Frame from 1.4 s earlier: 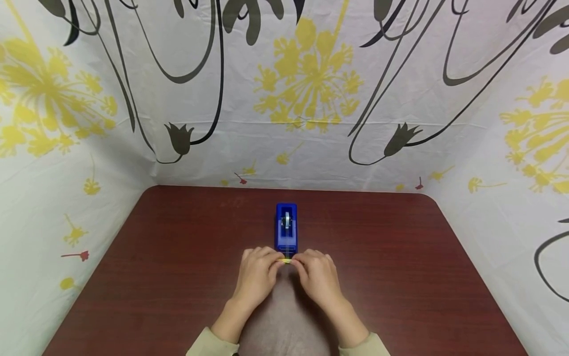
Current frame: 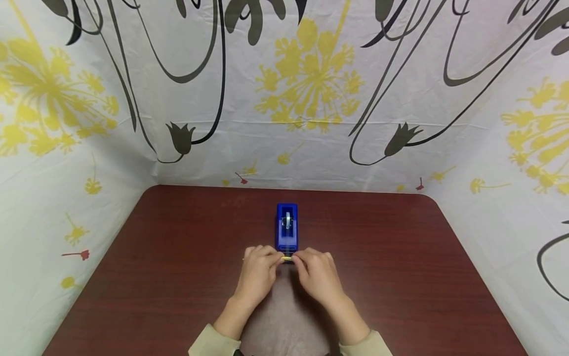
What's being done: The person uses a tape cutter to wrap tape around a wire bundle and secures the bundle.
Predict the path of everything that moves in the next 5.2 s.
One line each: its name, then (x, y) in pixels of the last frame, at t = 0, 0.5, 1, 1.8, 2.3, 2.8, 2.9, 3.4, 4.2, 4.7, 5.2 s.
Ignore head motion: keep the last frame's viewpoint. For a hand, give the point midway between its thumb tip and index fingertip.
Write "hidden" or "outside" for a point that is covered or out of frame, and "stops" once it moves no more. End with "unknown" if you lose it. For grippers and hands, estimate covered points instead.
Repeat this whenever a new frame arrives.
left hand: (288, 256) (289, 258) (289, 258) (290, 256) (290, 256) (288, 256) (288, 255) (289, 253) (288, 256) (288, 245) (292, 242)

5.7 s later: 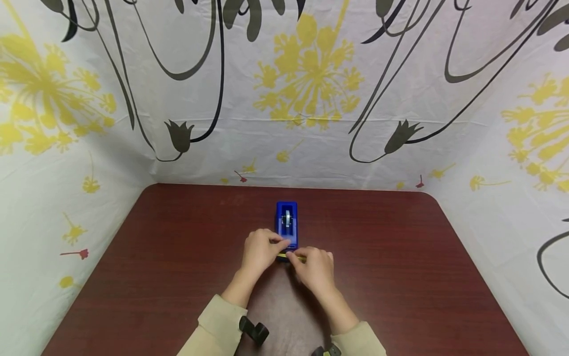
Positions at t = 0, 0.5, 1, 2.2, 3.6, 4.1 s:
left hand: (293, 241) (293, 241) (293, 241) (291, 239) (290, 255) (291, 254)

